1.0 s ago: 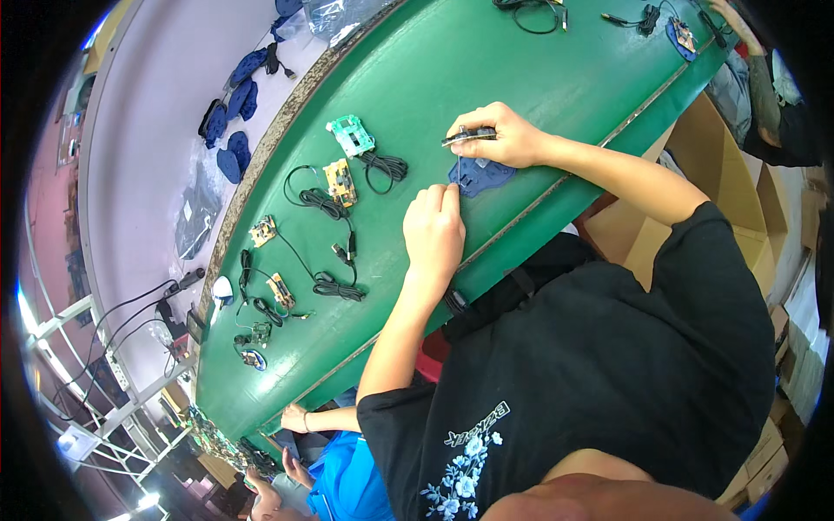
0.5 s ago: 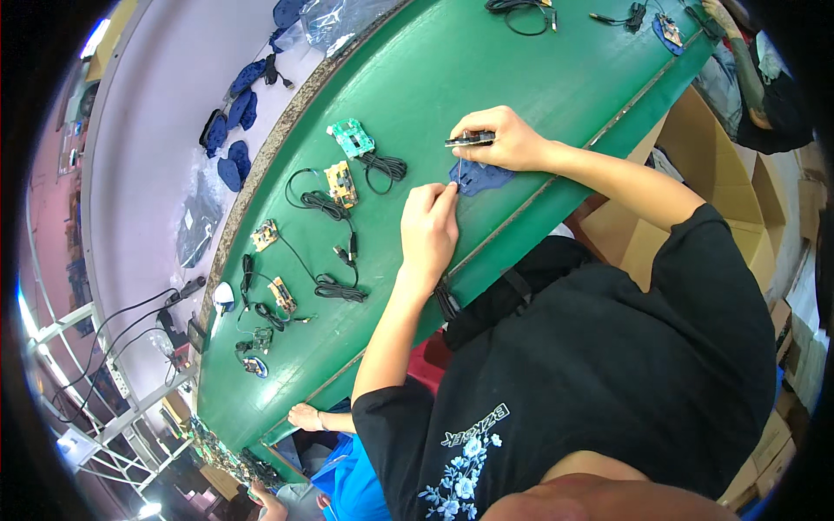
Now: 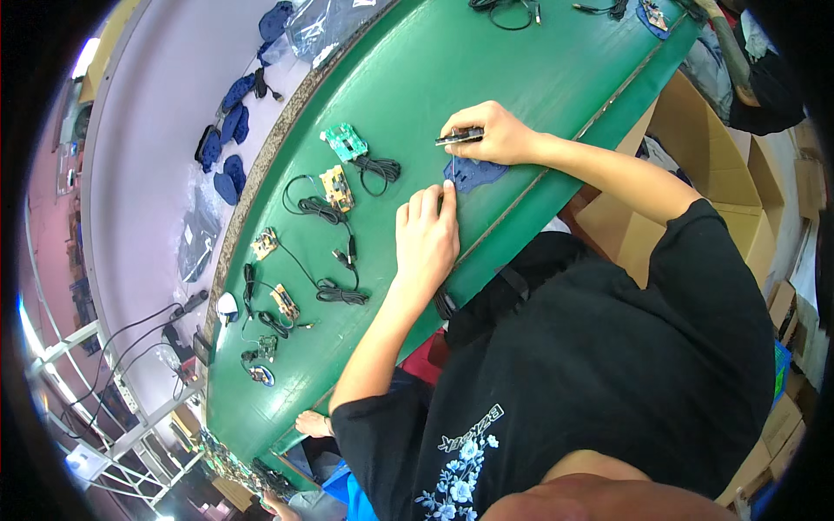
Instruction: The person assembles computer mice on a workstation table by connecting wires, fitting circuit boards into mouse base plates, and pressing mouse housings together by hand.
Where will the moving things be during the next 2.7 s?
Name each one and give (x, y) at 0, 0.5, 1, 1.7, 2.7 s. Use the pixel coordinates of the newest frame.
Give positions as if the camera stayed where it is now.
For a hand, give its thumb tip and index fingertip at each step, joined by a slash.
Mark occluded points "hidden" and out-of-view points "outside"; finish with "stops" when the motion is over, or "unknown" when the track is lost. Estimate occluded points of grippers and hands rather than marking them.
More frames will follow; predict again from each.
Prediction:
yellow circuit board with black cable: (460, 135) (439, 146) (441, 152) (466, 171) (477, 162)
left hand: (449, 212)/(448, 187) (452, 183)/(453, 172) (451, 185)/(447, 172) (452, 190)/(453, 164) (475, 192)/(456, 168)
right hand: (450, 151)/(445, 137) (443, 156)/(437, 143) (443, 157)/(432, 143) (488, 181)/(476, 166) (497, 160)/(480, 148)

